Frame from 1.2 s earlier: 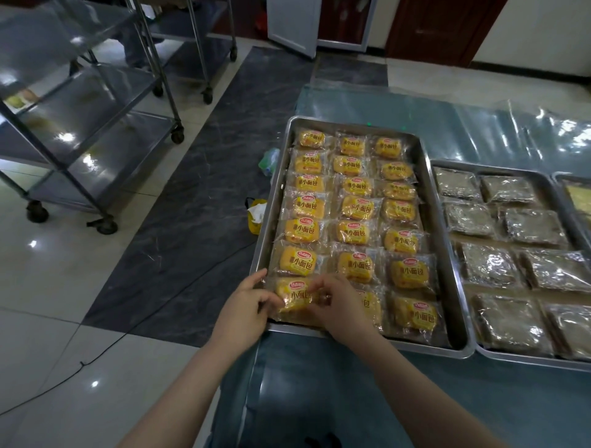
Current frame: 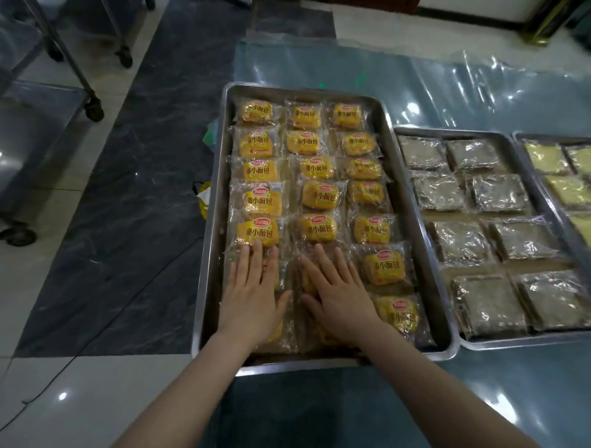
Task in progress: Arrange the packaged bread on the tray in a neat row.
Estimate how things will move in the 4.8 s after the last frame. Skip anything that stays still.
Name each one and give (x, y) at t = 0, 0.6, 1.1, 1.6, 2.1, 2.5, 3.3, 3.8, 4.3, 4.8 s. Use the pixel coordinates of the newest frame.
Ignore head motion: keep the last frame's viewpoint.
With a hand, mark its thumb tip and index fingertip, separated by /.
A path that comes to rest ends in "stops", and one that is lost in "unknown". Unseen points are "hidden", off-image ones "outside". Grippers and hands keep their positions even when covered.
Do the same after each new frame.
left hand: (289, 286)/(270, 242) (288, 286)/(270, 244) (289, 270)/(278, 232) (289, 260)/(278, 225) (288, 256)/(278, 217) (289, 244)/(277, 210) (291, 207)/(278, 171) (285, 184)/(277, 159) stops
right hand: (302, 292)/(305, 254) (367, 287)/(380, 247) (363, 258)/(374, 233) (321, 243)/(325, 211) (313, 250)/(312, 224) (313, 228)/(313, 205) (327, 197)/(334, 172) (346, 182)/(357, 157) (333, 187)/(350, 160) (299, 192)/(305, 165)

